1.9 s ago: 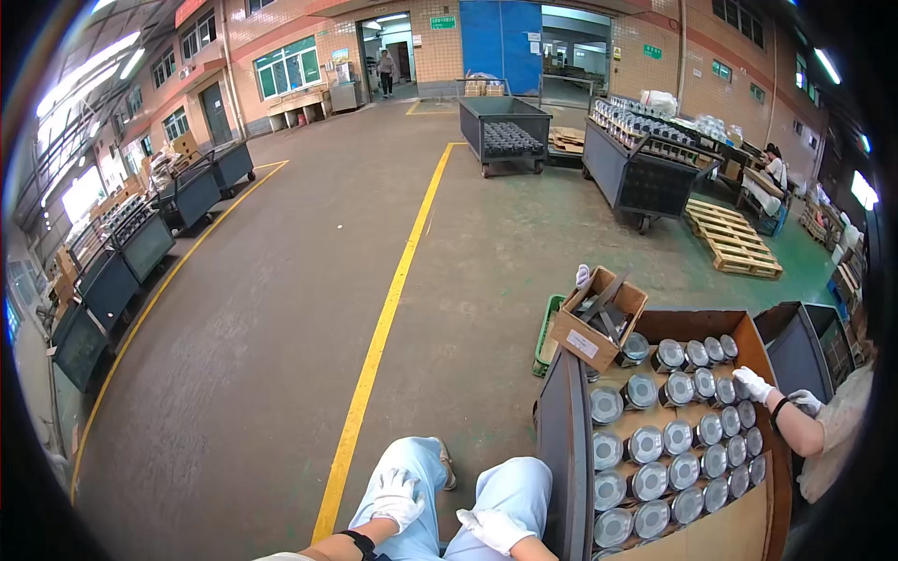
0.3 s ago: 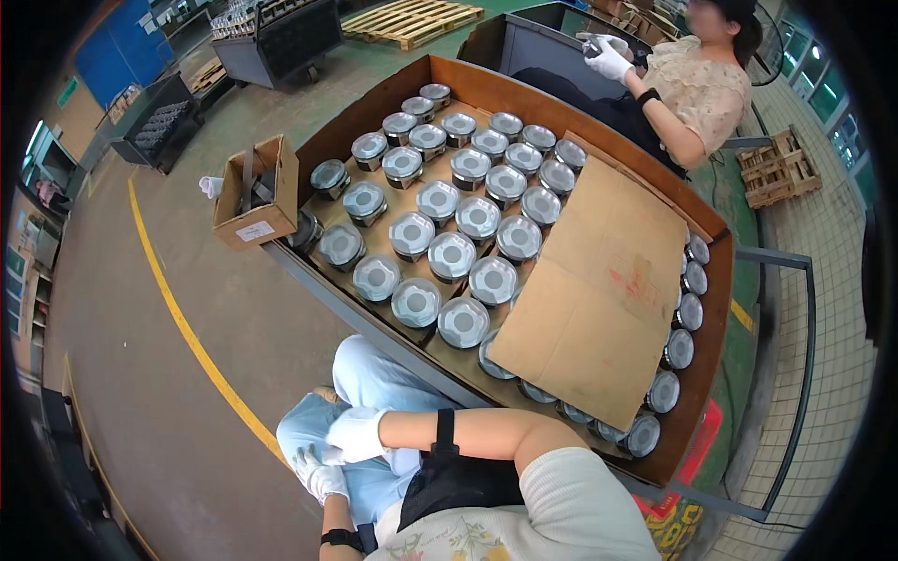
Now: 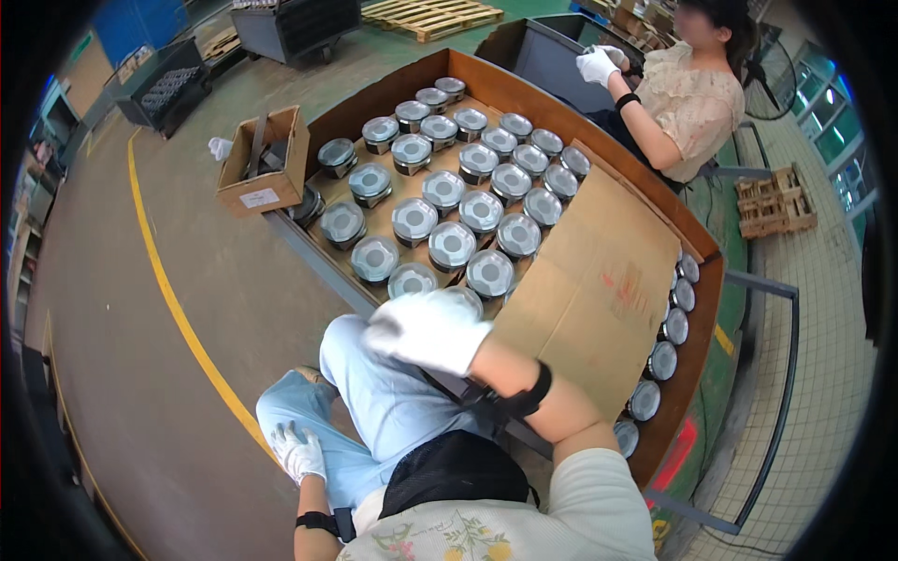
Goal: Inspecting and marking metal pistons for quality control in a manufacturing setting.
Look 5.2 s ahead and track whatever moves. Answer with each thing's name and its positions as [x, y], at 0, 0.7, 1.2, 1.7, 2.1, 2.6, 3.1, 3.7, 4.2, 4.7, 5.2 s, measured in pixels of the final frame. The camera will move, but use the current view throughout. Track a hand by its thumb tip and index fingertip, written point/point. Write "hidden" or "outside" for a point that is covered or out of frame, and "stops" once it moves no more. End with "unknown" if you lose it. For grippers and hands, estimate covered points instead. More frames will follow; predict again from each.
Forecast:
silver metal piston: [462, 300] [453, 310] [399, 326] [294, 437] [306, 460] [260, 439] [296, 427] [306, 457] [316, 455] [299, 438] [298, 433]
left hand: [305, 433]/[288, 427] [311, 432]/[293, 425] [306, 424]/[293, 415] [264, 434]/[302, 431] [272, 436]/[293, 430] [273, 471]/[273, 441] [266, 438]/[252, 413] [272, 502]/[251, 428] [334, 460]/[273, 428] [324, 457]/[260, 440] [347, 457]/[251, 407]
right hand: [380, 343]/[389, 331] [467, 328]/[447, 270] [416, 363]/[410, 238] [317, 460]/[246, 377] [333, 473]/[236, 437] [299, 452]/[284, 416] [309, 440]/[297, 399] [313, 422]/[305, 409] [346, 472]/[302, 431] [343, 427]/[294, 410] [325, 426]/[280, 385]

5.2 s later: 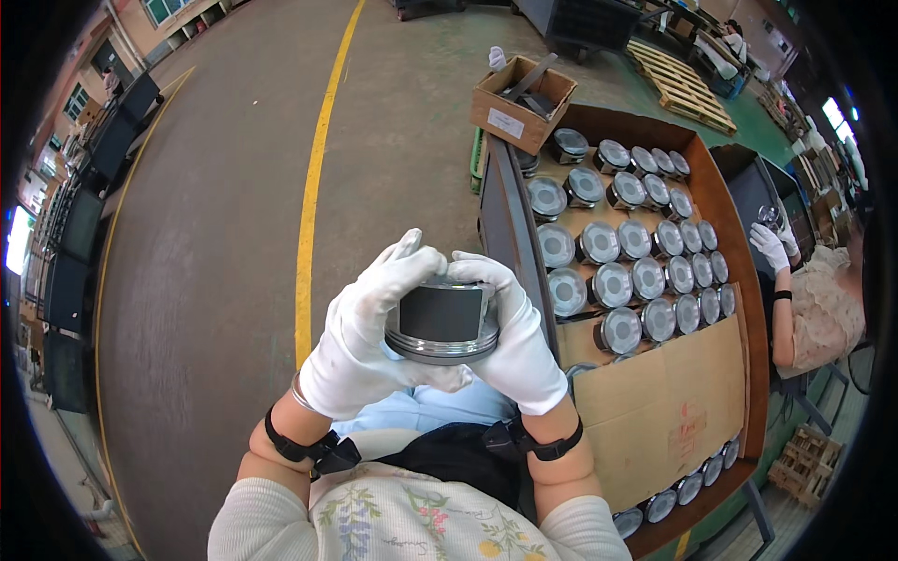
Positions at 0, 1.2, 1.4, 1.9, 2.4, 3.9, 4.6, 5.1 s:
silver metal piston: [442, 321] [454, 308] [456, 314] [464, 322] [460, 327] [449, 352] [472, 351] [467, 333]
left hand: [456, 375]/[440, 264] [430, 321]/[399, 237] [425, 321]/[394, 240] [416, 315]/[411, 253] [448, 376]/[417, 273] [457, 437]/[405, 270] [431, 412]/[422, 342] [400, 358]/[408, 322]
right hand: [449, 335]/[459, 271] [451, 314]/[499, 287] [460, 329]/[502, 308] [456, 335]/[503, 313] [499, 292]/[477, 269] [458, 334]/[504, 279] [521, 312]/[475, 257] [500, 300]/[468, 258]

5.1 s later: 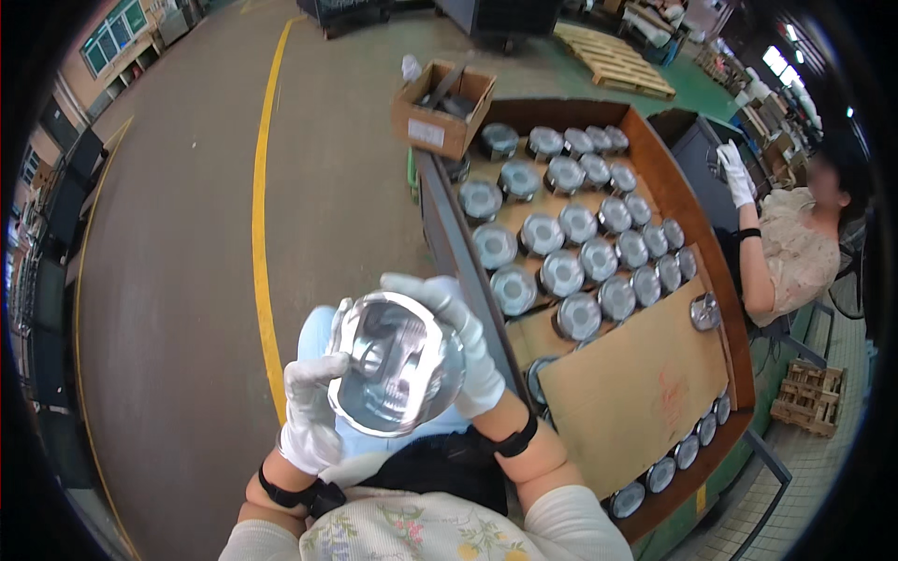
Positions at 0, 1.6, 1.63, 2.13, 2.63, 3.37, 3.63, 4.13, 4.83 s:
silver metal piston: [394, 363] [326, 374] [327, 377] [347, 386] [391, 386] [415, 414] [404, 410] [395, 400] [394, 396]
small cardboard tool box: [443, 108] [430, 108] [429, 110] [575, 336] [613, 419] [598, 425] stops
thin metal file: hidden hidden hidden hidden hidden hidden hidden [591, 447] [449, 396]
black marker pen: hidden hidden hidden [606, 342] [622, 432] hidden hidden hidden [611, 435]
left hand: [334, 399]/[336, 362] [317, 364]/[327, 357] [318, 367]/[327, 361] [332, 375]/[350, 364] [381, 371]/[395, 358] [410, 395]/[415, 381] [396, 399]/[397, 377] [388, 390]/[387, 367] [392, 402]/[375, 357]
right hand: [419, 326]/[381, 287] [434, 138]/[444, 131] [432, 140]/[443, 132] [548, 388]/[569, 382] [564, 438]/[576, 457] [618, 390]/[617, 396] [630, 389]/[635, 385] [617, 393]/[628, 382] [451, 417]/[459, 412]

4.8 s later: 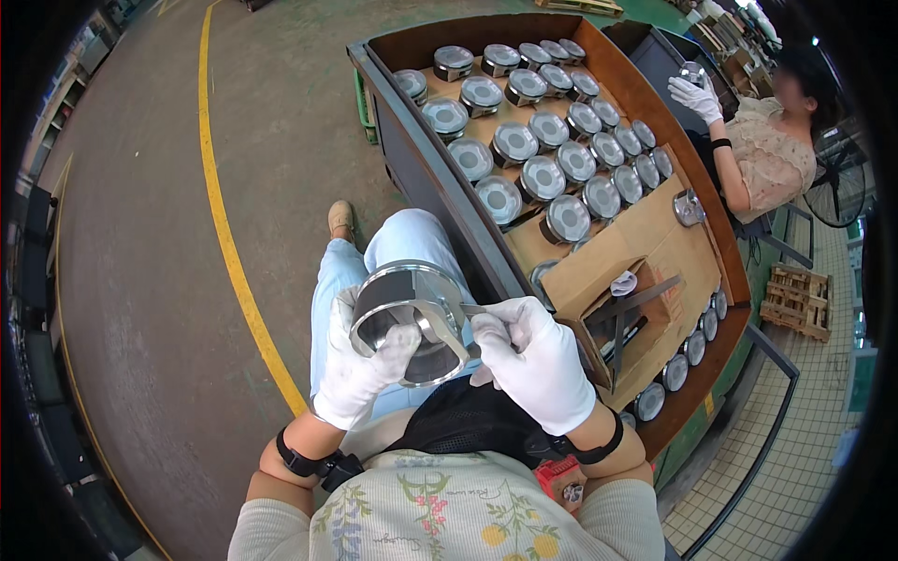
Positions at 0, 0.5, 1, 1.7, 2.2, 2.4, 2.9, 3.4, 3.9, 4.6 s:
silver metal piston: [411, 323] [411, 322] [413, 323] [418, 309] [408, 307] [411, 309] [426, 316] [416, 319] [398, 339] [339, 348]
thin metal file: [470, 310] [470, 308] [471, 308] [522, 311] [613, 343] hidden hidden hidden hidden hidden
black marker pen: [627, 337] [627, 337] [627, 337] [627, 337] [627, 337] [627, 337] [640, 336] [654, 335] [508, 316] [462, 337]
left hand: [412, 328]/[381, 287] [415, 329]/[381, 291] [423, 343]/[379, 297] [421, 315]/[390, 273] [400, 300]/[388, 275] [408, 301]/[394, 275] [421, 306]/[407, 279] [408, 302]/[403, 270] [352, 314]/[392, 301] [322, 306]/[384, 336]
right hand: [478, 331]/[483, 326] [479, 329]/[481, 322] [479, 326]/[480, 324] [534, 325]/[525, 323] [627, 307]/[619, 321] [646, 327]/[646, 327] [637, 328]/[639, 318] [662, 338]/[665, 328] [481, 313]/[484, 320] [427, 325]/[432, 346]

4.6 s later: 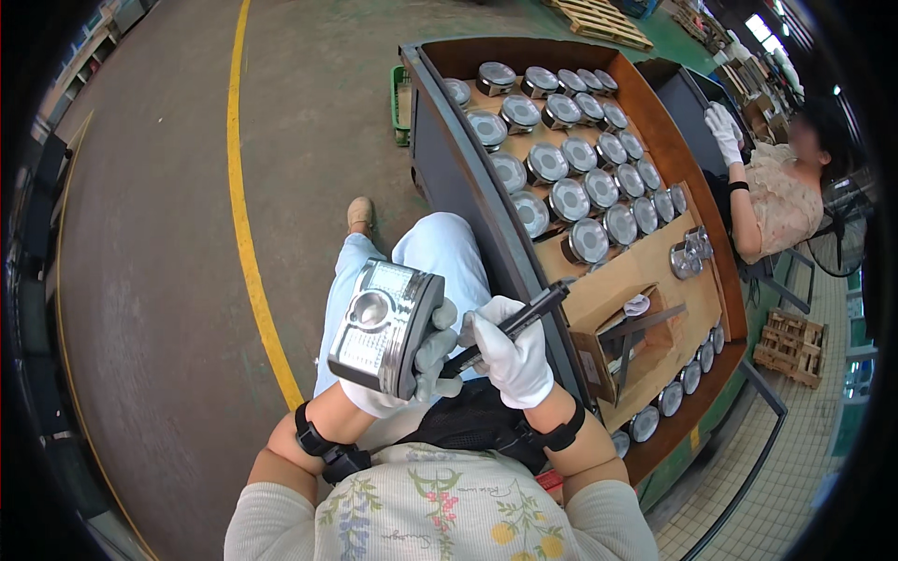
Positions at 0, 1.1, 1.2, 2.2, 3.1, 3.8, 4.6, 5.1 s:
silver metal piston: [386, 328] [430, 333] [429, 332] [708, 416] hidden hidden hidden hidden
black marker pen: [507, 330] [545, 387] [545, 386] hidden [702, 435] [594, 376] [663, 360] hidden
left hand: [372, 286]/[436, 320] [423, 320]/[416, 299] [422, 320]/[415, 300] [531, 291]/[526, 317] [513, 261]/[491, 323] [511, 277]/[513, 366] [448, 238]/[457, 300] [390, 235]/[410, 272]
right hand: [470, 317]/[470, 338] [499, 355]/[514, 357] [500, 355]/[516, 356] [687, 430]/[704, 412] [702, 394]/[687, 386] [578, 336]/[558, 364] [656, 366]/[660, 363] [592, 362]/[610, 376]

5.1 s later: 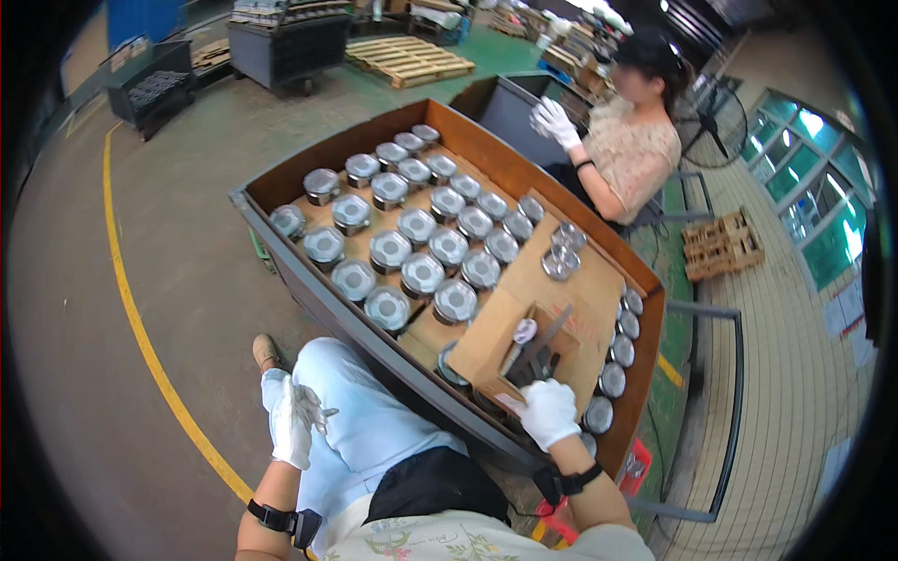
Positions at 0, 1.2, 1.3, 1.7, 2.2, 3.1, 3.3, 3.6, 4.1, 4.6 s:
silver metal piston: [455, 302] [455, 302] [455, 302] [455, 302] [454, 298] [384, 367] [352, 418] [304, 439] [304, 436] [314, 458]
small cardboard tool box: [526, 362] [258, 172] stops
left hand: [280, 378]/[312, 400] [313, 404]/[313, 414] [313, 404]/[313, 414] [307, 408]/[307, 421] [305, 408]/[303, 414] [324, 379]/[345, 378] [296, 383]/[315, 366] [243, 414]/[262, 381] [242, 435]/[272, 397] [320, 469]/[262, 436]
right hand: [505, 401]/[530, 403] [255, 191]/[262, 193] [256, 192]/[263, 194] [249, 216]/[268, 213] [447, 311]/[468, 290] [397, 398]/[375, 312] [380, 438]/[320, 378] [350, 470]/[290, 384] [333, 471]/[320, 394] [350, 445]/[334, 444]

